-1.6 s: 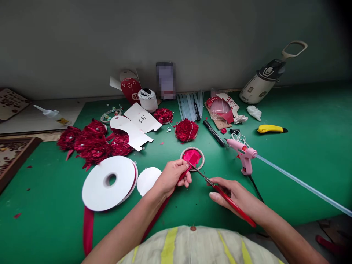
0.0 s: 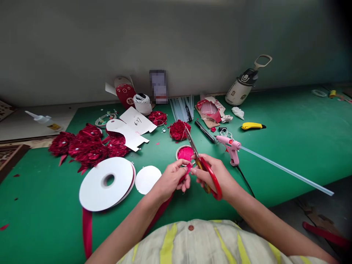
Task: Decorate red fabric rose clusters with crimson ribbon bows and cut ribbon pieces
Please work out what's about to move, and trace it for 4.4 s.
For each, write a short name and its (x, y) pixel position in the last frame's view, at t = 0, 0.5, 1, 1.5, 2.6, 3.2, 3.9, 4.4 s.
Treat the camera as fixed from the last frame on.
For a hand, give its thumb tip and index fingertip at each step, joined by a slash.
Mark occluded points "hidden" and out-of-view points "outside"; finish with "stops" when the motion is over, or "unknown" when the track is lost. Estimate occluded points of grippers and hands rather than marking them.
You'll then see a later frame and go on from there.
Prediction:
red-handled scissors: (203, 164) (201, 160) (214, 186) (211, 184) (223, 181) (204, 164) (213, 186) (211, 183)
crimson ribbon strip: (184, 176) (178, 179) (179, 173) (178, 172) (173, 172) (184, 175) (179, 172) (178, 171)
left hand: (190, 166)/(192, 167) (188, 167)/(185, 175) (188, 162)/(186, 169) (188, 161)/(186, 168) (179, 164)/(181, 163) (189, 171)/(188, 180) (188, 160)/(186, 167) (187, 159)/(186, 166)
right hand: (192, 171)/(191, 160) (191, 165)/(192, 154) (206, 191)/(207, 193) (203, 188)/(204, 187) (211, 183)/(207, 179) (195, 168)/(192, 155) (202, 189)/(201, 186) (203, 186)/(202, 186)

